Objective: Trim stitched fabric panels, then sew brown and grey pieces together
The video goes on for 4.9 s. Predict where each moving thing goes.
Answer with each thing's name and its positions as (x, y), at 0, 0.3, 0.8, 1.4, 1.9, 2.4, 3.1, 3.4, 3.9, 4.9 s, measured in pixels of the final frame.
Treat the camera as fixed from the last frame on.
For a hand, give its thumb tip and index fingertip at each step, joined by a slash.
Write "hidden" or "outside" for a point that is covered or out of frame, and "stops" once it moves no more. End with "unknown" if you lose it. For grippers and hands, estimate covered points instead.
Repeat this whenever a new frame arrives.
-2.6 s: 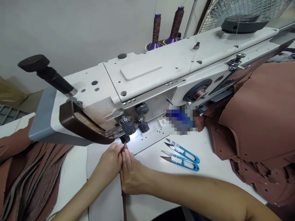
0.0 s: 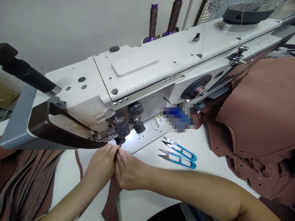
large brown panel with grey backing and stitched edge strip: (99, 172) (98, 173) (92, 165) (88, 164) (88, 162) (90, 159) (87, 156) (89, 156) stops
left hand: (109, 155)/(118, 149) (110, 154)/(119, 149) (109, 153)/(117, 144) (110, 150)/(117, 141) (112, 150)/(117, 144) (114, 149)/(119, 149) (113, 152)/(117, 152) (116, 153)/(120, 153) (114, 149)/(119, 148) (119, 151)/(121, 151)
right hand: (117, 170)/(114, 161) (119, 174)/(115, 163) (119, 174)/(115, 162) (121, 167)/(117, 157) (126, 156)/(125, 154) (125, 153)/(126, 152) (123, 167)/(119, 158) (121, 170)/(118, 160) (119, 172)/(116, 160) (119, 174)/(116, 161)

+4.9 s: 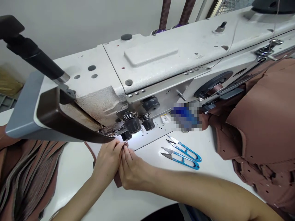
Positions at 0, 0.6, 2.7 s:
left hand: (122, 147)/(124, 146) (121, 144)/(123, 144) (115, 138)/(120, 139)
right hand: (122, 169)/(119, 156) (123, 166)/(119, 155) (123, 159)/(116, 146)

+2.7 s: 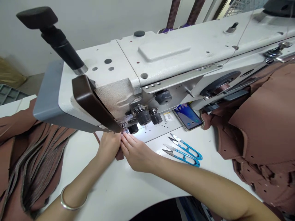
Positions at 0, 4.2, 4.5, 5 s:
large brown panel with grey backing and stitched edge strip: (100, 136) (92, 147) (92, 147) (88, 151)
left hand: (119, 133)/(123, 135) (71, 164)/(89, 153) (81, 154)/(102, 148) (81, 158)/(94, 153)
right hand: (126, 153)/(120, 141) (126, 152)/(124, 153) stops

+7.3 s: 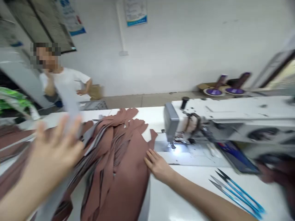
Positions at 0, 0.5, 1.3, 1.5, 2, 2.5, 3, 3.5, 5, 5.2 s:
large brown panel with grey backing and stitched edge strip: (131, 181) (152, 206) (151, 203) (151, 202) (153, 199) (156, 196) (165, 198) (166, 196) stops
long narrow grey-backed brown fabric strip: (86, 174) (141, 173) (136, 184) (136, 189) (137, 180) (140, 178) (148, 182) (148, 179) stops
right hand: (150, 165)/(145, 158) (160, 186)/(155, 174) (160, 185)/(156, 176) (160, 186)/(155, 175) (160, 186)/(156, 175) (172, 195)/(167, 186) (186, 212)/(176, 193) (189, 216)/(176, 193) (188, 214)/(177, 195) (187, 213)/(177, 194)

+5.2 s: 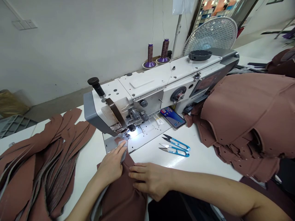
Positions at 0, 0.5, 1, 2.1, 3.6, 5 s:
large brown panel with grey backing and stitched edge strip: (124, 196) (123, 197) (123, 197) (125, 188) (127, 188) (127, 191)
long narrow grey-backed brown fabric strip: (100, 193) (99, 193) (100, 194) (104, 185) (100, 183) (98, 184)
left hand: (115, 165)/(127, 149) (116, 164)/(126, 149) (116, 164)/(125, 146) (122, 155)/(128, 139) (122, 153)/(128, 139) (121, 152)/(126, 142)
right hand: (145, 196)/(134, 185) (145, 196)/(134, 185) (144, 196)/(134, 185) (131, 158)/(130, 154) (132, 156)/(130, 152) (134, 157)/(135, 156)

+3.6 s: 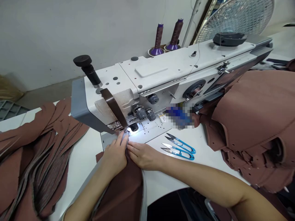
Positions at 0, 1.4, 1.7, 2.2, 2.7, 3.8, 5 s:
large brown panel with grey backing and stitched edge strip: (124, 190) (124, 194) (127, 194) (129, 192) (124, 192) (114, 185) (129, 182)
long narrow grey-backed brown fabric strip: (94, 184) (92, 185) (94, 179) (98, 174) (98, 171) (86, 185) (112, 188)
left hand: (120, 151)/(127, 136) (119, 150)/(124, 139) (121, 150)/(125, 143) (127, 147)/(128, 143) (124, 144)/(127, 139) (104, 150)/(112, 140) (125, 147)/(128, 137)
right hand: (131, 156)/(129, 151) (133, 157)/(135, 156) (134, 159)/(135, 157) (133, 158)/(131, 152) (132, 155)/(129, 148) unknown

